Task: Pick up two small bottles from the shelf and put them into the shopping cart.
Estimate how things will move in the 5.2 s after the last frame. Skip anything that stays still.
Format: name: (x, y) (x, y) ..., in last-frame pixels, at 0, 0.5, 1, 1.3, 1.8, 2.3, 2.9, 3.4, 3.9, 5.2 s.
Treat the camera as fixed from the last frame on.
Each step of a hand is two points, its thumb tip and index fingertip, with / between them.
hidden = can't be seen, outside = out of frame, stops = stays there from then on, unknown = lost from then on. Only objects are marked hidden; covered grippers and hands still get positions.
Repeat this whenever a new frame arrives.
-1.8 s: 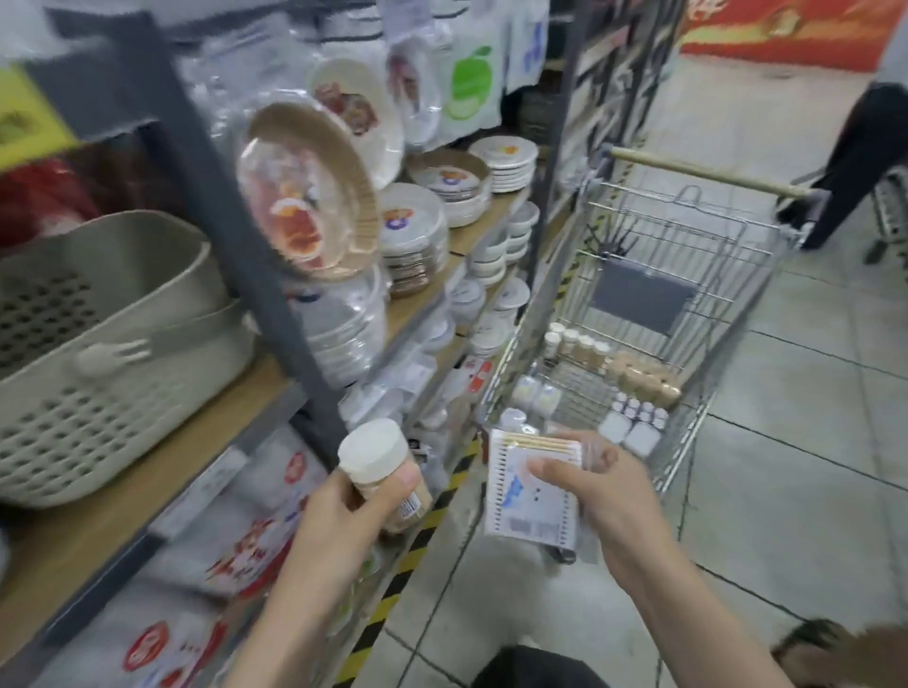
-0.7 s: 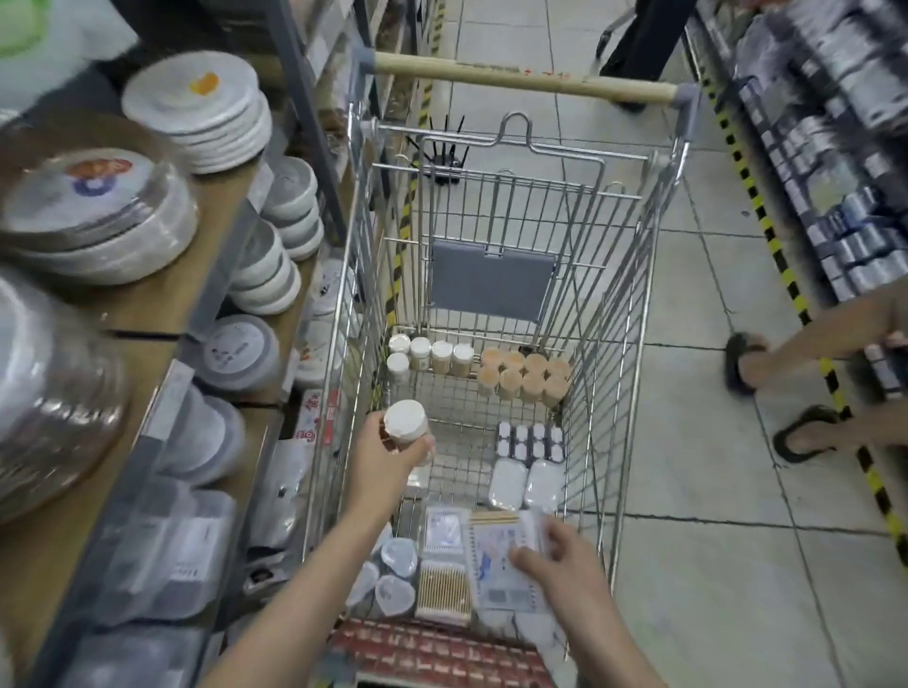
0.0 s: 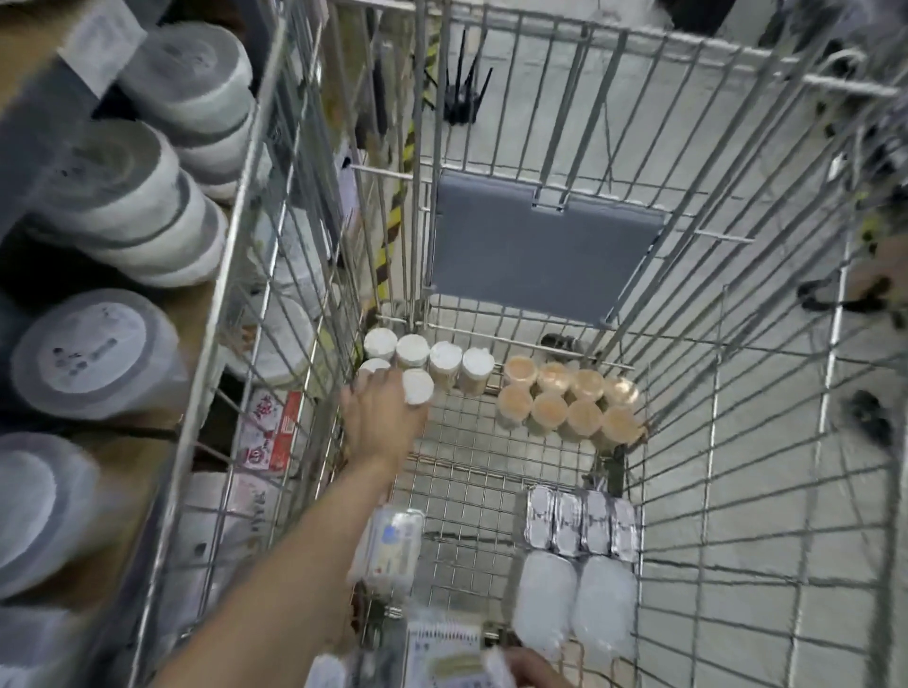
flat cotton swab packet: (486, 668) (453, 638) (467, 622) (463, 664) (440, 670) outside outside outside hidden hidden
left hand: (429, 400)/(405, 380) (411, 393)/(386, 362) (400, 465)/(380, 421) outside/(234, 617) outside/(110, 681) outside/(112, 681) outside unknown

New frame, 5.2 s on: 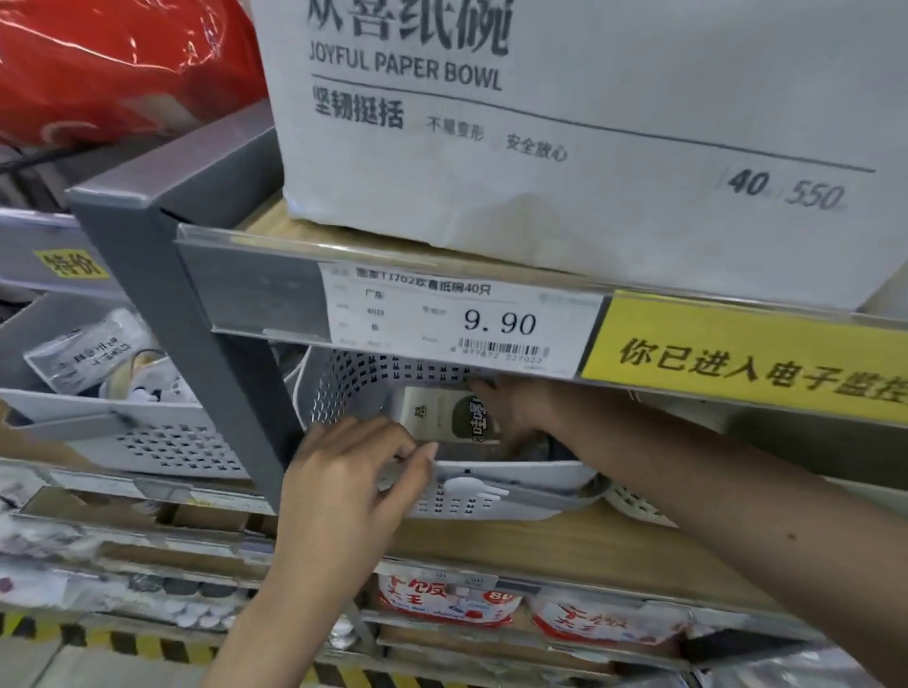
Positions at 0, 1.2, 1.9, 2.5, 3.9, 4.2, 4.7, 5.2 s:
green-labeled plastic box: (448, 417) (533, 544) outside outside outside outside outside outside
heart-shaped plastic container: hidden hidden (142, 338) (153, 353) outside outside outside outside
left hand: (426, 436)/(406, 472) (377, 494)/(397, 460) (153, 369)/(153, 338) (180, 385)/(143, 324) outside outside outside outside
right hand: (485, 456)/(474, 379) outside/(602, 457) outside/(431, 646) outside outside outside outside outside

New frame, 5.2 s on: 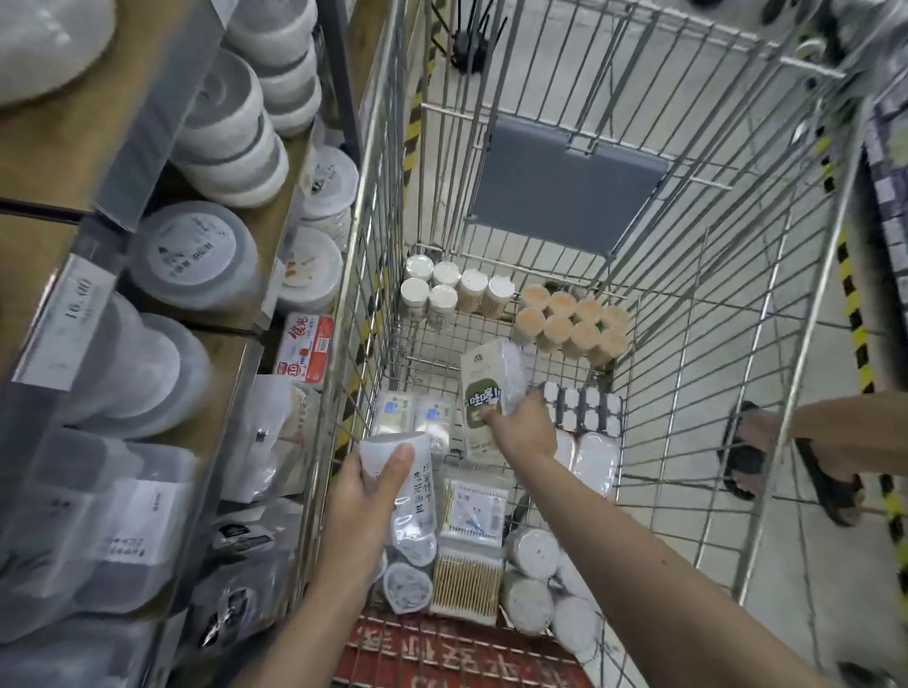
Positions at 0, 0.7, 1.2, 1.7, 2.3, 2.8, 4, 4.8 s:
heart-shaped plastic container: (404, 494) (404, 494) (420, 494) (437, 476) (416, 504) (419, 508) (409, 510) (415, 505)
left hand: (407, 448)/(405, 444) (410, 456)/(406, 445) (445, 522)/(425, 482) (422, 583)/(395, 537) (403, 532)/(377, 471) (394, 494)/(391, 431) (380, 564)/(375, 507) (384, 554)/(385, 511)
right hand: (482, 405)/(518, 400) (499, 443)/(525, 416) (432, 480)/(429, 457) (434, 492)/(449, 449) (403, 525)/(419, 487) (405, 530)/(415, 484) (404, 524)/(408, 476) (438, 515)/(441, 479)

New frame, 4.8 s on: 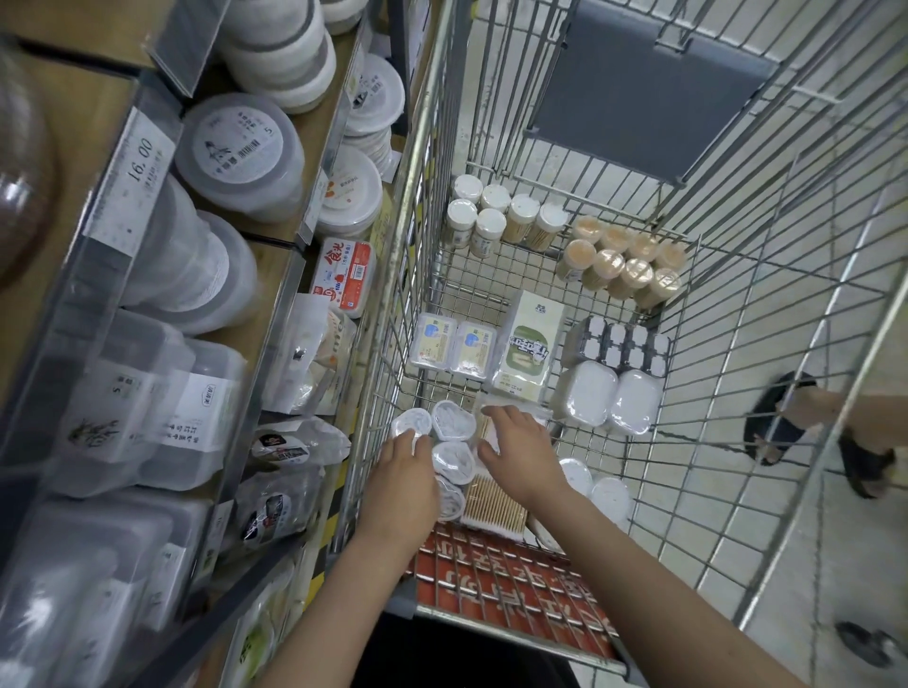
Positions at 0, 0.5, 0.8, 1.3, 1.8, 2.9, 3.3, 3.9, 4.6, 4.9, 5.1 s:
left hand: (425, 461)/(427, 423) (425, 581)/(422, 558) outside unknown
right hand: (478, 432)/(482, 400) (555, 619)/(545, 575) outside unknown

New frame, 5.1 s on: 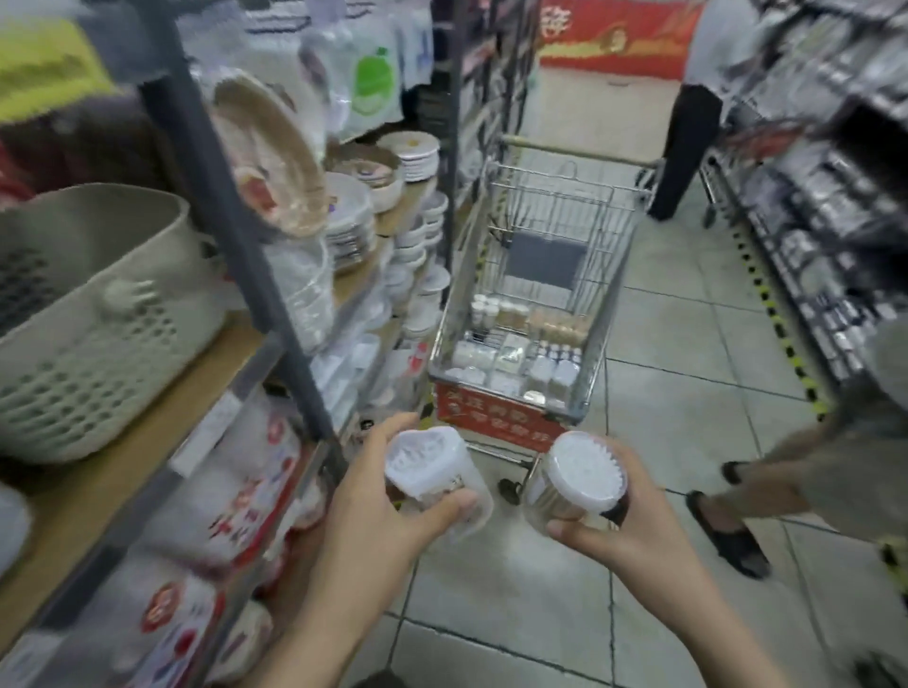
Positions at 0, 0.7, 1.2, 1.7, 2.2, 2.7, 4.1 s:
heart-shaped plastic container: (438, 478) (454, 288) (476, 311) (474, 338) (472, 348) (470, 352) (471, 306)
round cotton swab jar: (575, 482) (554, 347) (562, 347) (555, 367) (558, 378) (553, 391) (545, 334)
left hand: (479, 496)/(430, 415) (453, 290)/(443, 282) (484, 320)/(474, 306) (470, 350)/(468, 336) (457, 363)/(461, 353) (459, 362)/(461, 348) (448, 335)/(445, 333)
right hand: (543, 535)/(569, 440) (539, 359)/(563, 329) (548, 351)/(571, 334) (548, 369)/(569, 358) (552, 384)/(569, 372) (550, 393)/(567, 384) (522, 358)/(521, 357)

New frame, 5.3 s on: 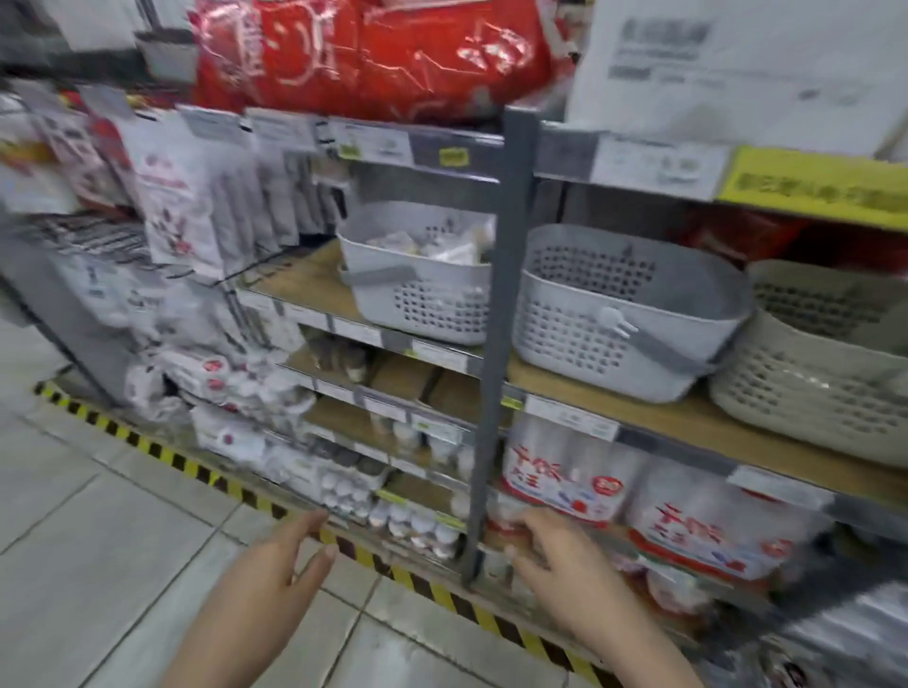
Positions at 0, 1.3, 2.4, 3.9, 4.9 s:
blue-lidded toothpick box: hidden (392, 245) (387, 251) (406, 273) outside
blue-lidded toothpick box: hidden (426, 223) (433, 244) (485, 335) outside
left hand: (337, 531)/(333, 494) (366, 246)/(362, 263) (380, 263)/(389, 249) (403, 293)/(427, 263) outside
right hand: (501, 532)/(494, 502) (451, 254)/(444, 265) (442, 247)/(443, 237) (482, 343)/(520, 319) outside

